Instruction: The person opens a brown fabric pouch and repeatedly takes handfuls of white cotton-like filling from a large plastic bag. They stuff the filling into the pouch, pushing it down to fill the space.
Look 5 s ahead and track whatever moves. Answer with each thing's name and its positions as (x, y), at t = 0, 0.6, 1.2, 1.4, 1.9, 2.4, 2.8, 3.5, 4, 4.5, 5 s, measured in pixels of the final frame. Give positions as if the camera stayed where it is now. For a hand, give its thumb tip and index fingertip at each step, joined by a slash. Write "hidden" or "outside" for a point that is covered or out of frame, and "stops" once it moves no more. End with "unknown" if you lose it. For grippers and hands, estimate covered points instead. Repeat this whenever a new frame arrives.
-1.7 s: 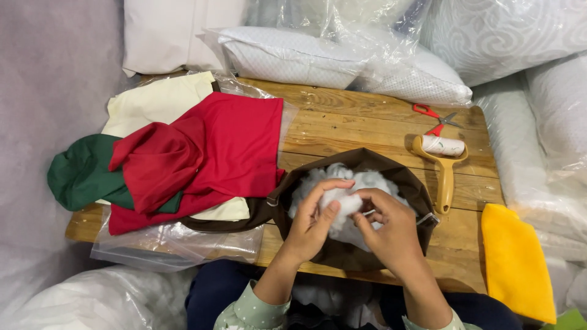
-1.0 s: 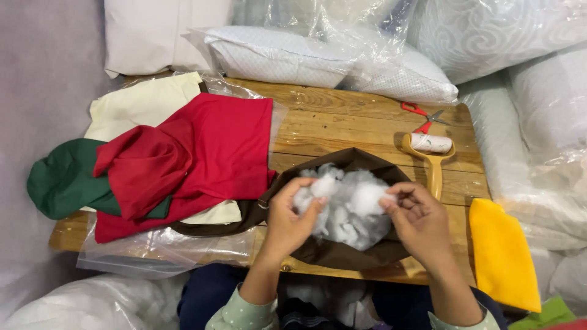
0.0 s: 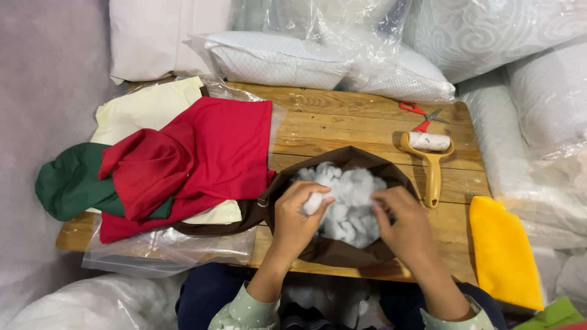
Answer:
brown fabric pouch: (345, 207) (345, 207) (345, 207) (345, 207) (345, 207) (345, 207) (345, 207) (343, 208) (343, 209) (349, 193) (350, 201)
small clump of white filling: (315, 203) (327, 205) (332, 206) (295, 192) (326, 193) (343, 206) (393, 193) hidden hidden hidden hidden
left hand: (332, 196)/(328, 188) (331, 213)/(330, 190) (329, 208)/(324, 195) (308, 191)/(301, 179) (313, 197)/(314, 181) (317, 206)/(329, 206) (324, 233)/(328, 228) (315, 213)/(319, 207) (280, 193)/(260, 180) (268, 184)/(266, 179) (255, 208)/(282, 190)
right hand: (376, 204)/(374, 202) (360, 216)/(362, 206) (370, 205)/(371, 206) (404, 185)/(409, 187) (356, 216)/(358, 202) (366, 208)/(359, 208) (389, 193)/(407, 190) (347, 226)/(343, 202) (420, 186)/(427, 189) (453, 185)/(445, 187) (451, 180)/(459, 183)

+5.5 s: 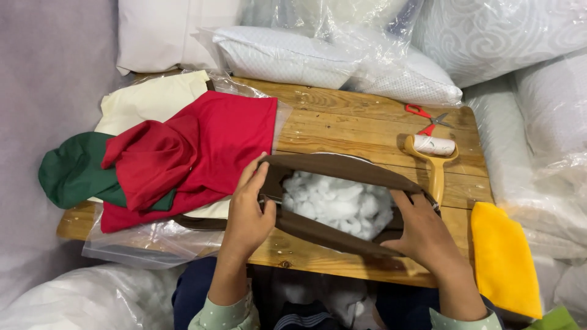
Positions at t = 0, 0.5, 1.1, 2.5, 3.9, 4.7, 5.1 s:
brown fabric pouch: (344, 204) (347, 205) (357, 196) (344, 211) stops
handful of white filling: hidden hidden hidden hidden (341, 199) (334, 198) (322, 214)
left hand: (268, 201)/(266, 159) (320, 207)/(322, 180) (269, 198)/(279, 192) outside (344, 204)/(349, 174) (338, 206)/(313, 199) (341, 210)/(313, 213)
right hand: (383, 245)/(388, 184) (345, 231)/(343, 185) (408, 182)/(409, 169) (103, 298)/(70, 308) (349, 226)/(357, 182) (365, 209)/(377, 190) (354, 215)/(360, 213)

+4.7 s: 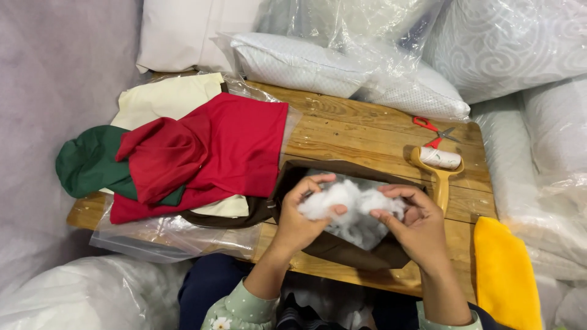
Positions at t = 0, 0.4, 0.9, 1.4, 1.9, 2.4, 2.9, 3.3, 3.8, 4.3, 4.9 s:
handful of white filling: (341, 201) (329, 215) (309, 195) (342, 222) (340, 207) (340, 203) (325, 199) (344, 215) (343, 200) (328, 194) (338, 199)
left hand: (345, 208)/(321, 199) (347, 212)/(319, 214) (323, 200)/(299, 198) (340, 219)/(334, 214) (339, 215)/(336, 201) (327, 209)/(339, 197) (325, 205)/(334, 185) (339, 223)/(349, 213) (322, 207)/(331, 198) (314, 203)/(321, 185) (305, 202)/(321, 188)
right hand: (370, 213)/(383, 195) (359, 218)/(365, 216) (391, 211)/(402, 197) (359, 229)/(356, 228) (363, 214)/(366, 195) (373, 203)/(371, 203) (368, 207)/(365, 203) (355, 219)/(356, 198) (406, 192)/(405, 190) (398, 201)/(388, 186) (393, 197)/(390, 197)

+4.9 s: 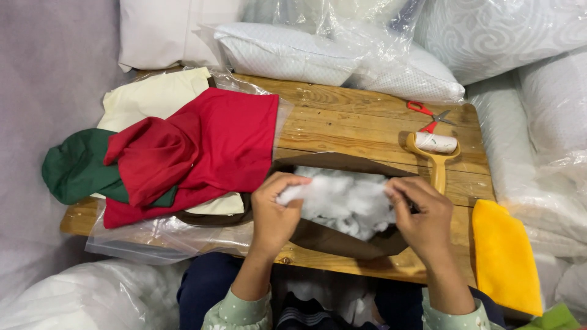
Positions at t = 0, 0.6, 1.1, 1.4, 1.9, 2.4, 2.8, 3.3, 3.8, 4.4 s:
handful of white filling: (330, 192) (329, 205) (332, 209) (333, 204) (313, 186) (343, 220) (339, 195) hidden hidden hidden
left hand: (296, 198)/(311, 182) (308, 212)/(323, 200) (329, 213)/(336, 202) (315, 207)/(326, 194) (317, 196)/(310, 172) (331, 217)/(335, 192) (299, 184)/(300, 172) (313, 205)/(316, 198) (303, 206)/(314, 197) (273, 185)/(269, 202)
right hand: (386, 188)/(383, 188) (363, 224)/(356, 215) (349, 211)/(343, 198) (370, 197)/(367, 196) (358, 220)/(351, 201) (374, 222)/(341, 206) (390, 190)/(387, 183) (363, 211)/(363, 198) (371, 213)/(366, 204) (416, 201)/(417, 213)

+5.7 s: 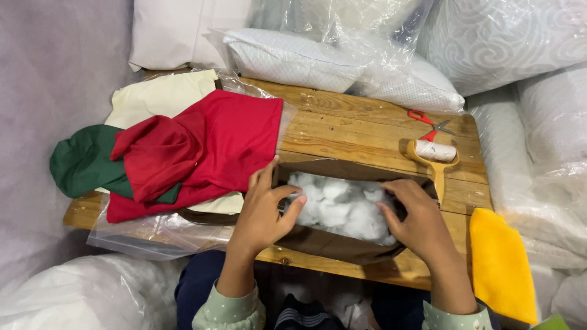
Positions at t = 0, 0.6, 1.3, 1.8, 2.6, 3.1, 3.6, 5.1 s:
large handful of white filling: hidden hidden hidden hidden outside (286, 248) (359, 194) (340, 196)
left hand: (292, 201)/(296, 189) (266, 198)/(254, 161) outside outside outside outside/(230, 311) (341, 201)/(336, 151) (356, 216)/(339, 178)
right hand: (384, 206)/(383, 186) (382, 200)/(393, 166) outside outside outside/(56, 320) (322, 238)/(328, 212) (367, 202)/(376, 178) (348, 221)/(356, 210)

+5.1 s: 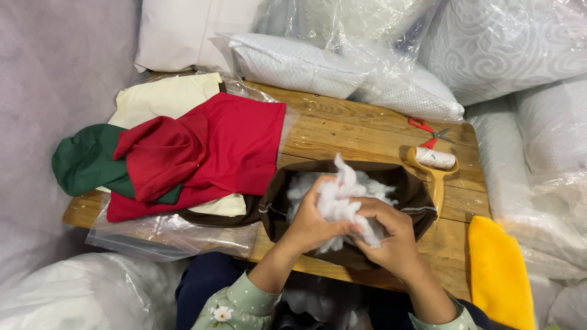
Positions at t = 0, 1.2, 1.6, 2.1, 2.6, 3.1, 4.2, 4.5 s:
large handful of white filling: (341, 204) (337, 200) (330, 201) (337, 208) (327, 199) (296, 184) (318, 185) (338, 200)
left hand: (357, 223)/(340, 185) (333, 210)/(338, 187) (313, 212)/(316, 189) (342, 219)/(345, 198) (309, 203)/(320, 186) (309, 193)/(298, 180) (330, 195)/(316, 174) (341, 203)/(336, 187)
right hand: (349, 229)/(357, 217) (389, 219)/(382, 199) (374, 218)/(374, 201) (352, 219)/(349, 203) (395, 192)/(395, 192) (374, 200)/(374, 188) (340, 233)/(358, 178) (357, 215)/(356, 209)

